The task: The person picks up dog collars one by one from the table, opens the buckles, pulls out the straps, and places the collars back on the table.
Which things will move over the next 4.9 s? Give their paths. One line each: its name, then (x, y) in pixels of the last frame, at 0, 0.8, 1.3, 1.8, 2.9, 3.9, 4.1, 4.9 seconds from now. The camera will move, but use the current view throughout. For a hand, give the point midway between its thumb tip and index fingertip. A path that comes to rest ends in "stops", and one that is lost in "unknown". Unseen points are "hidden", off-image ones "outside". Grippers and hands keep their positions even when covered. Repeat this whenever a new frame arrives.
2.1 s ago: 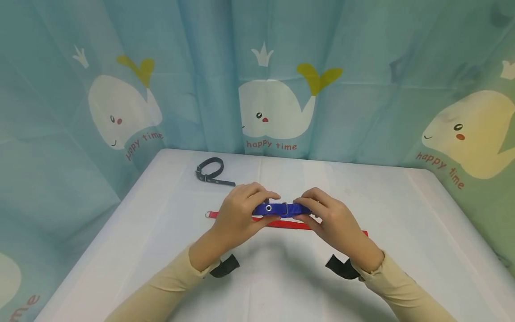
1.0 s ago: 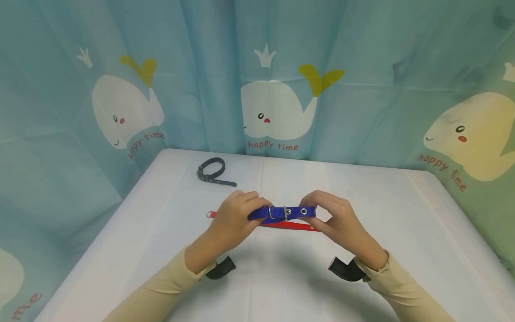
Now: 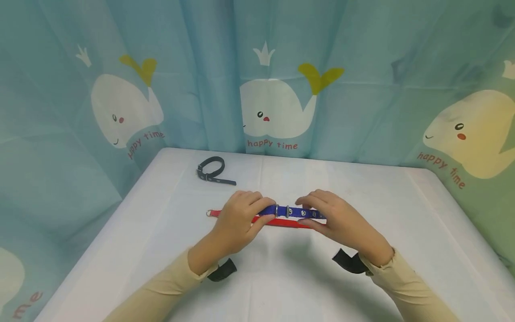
blue dog collar: (286, 212) (283, 216) (283, 219) (285, 218) (287, 231) (282, 216) stops
left hand: (275, 213) (277, 214) (283, 222) (282, 219) (286, 228) (280, 218) (282, 218) (285, 224)
right hand: (298, 215) (293, 213) (293, 224) (295, 224) (290, 229) (293, 218) (292, 216) (291, 221)

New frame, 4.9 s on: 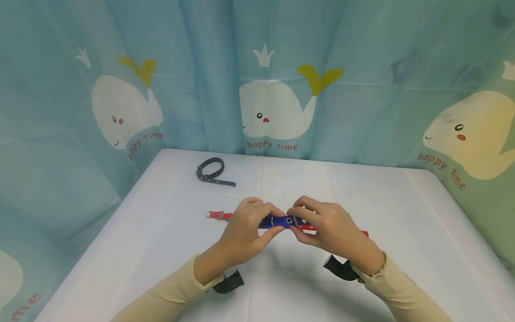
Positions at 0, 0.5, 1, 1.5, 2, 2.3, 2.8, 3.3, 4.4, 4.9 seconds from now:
left hand: (285, 225) (274, 218) (287, 219) (283, 220) (284, 217) (284, 215) (282, 211) (283, 215) (272, 216) (278, 215)
right hand: (290, 223) (301, 217) (287, 220) (299, 216) (297, 217) (297, 217) (297, 216) (292, 215) (300, 210) (293, 216)

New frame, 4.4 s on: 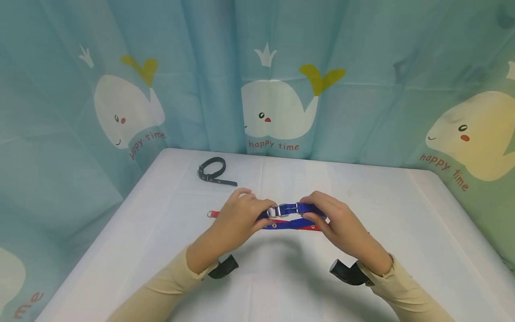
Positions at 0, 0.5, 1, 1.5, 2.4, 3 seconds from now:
blue dog collar: (289, 215) (289, 217) (290, 202) (285, 203) (286, 208) (286, 208)
left hand: (273, 216) (280, 215) (233, 196) (217, 196) (222, 203) (212, 187)
right hand: (302, 210) (295, 216) (322, 211) (342, 210) (347, 214) (310, 187)

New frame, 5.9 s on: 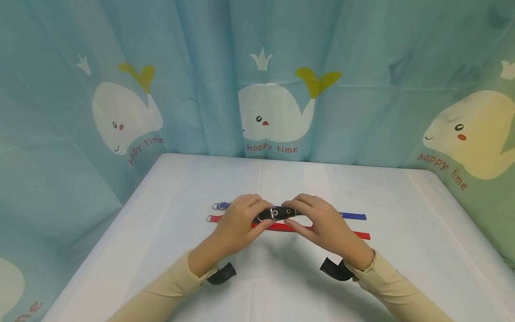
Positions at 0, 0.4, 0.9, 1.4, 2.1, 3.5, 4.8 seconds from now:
black dog collar: (278, 213) (277, 215) (279, 221) (277, 220) (279, 220) (280, 219) (282, 224)
right hand: (284, 215) (284, 216) (284, 223) (284, 221) (282, 227) (284, 224) (296, 228)

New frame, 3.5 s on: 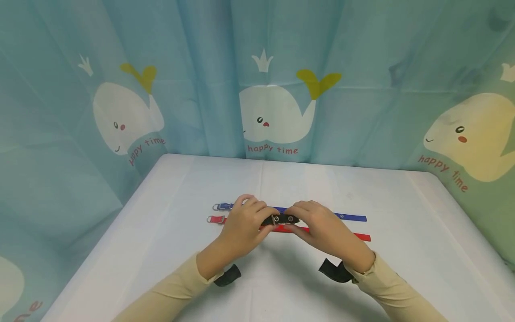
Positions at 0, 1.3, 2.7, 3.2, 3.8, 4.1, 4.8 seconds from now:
left hand: (278, 221) (275, 222) (265, 210) (282, 217) (275, 210) (273, 209) (279, 215)
right hand: (284, 224) (296, 228) (296, 210) (284, 217) (293, 212) (295, 211) (288, 217)

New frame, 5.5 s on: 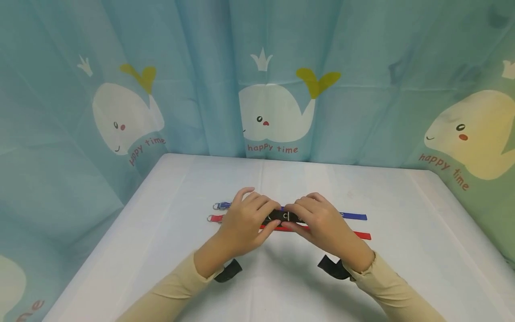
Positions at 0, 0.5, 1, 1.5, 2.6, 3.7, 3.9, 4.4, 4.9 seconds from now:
right hand: (282, 218) (285, 217) (288, 217) (294, 216) (290, 214) (287, 219) (293, 215) stops

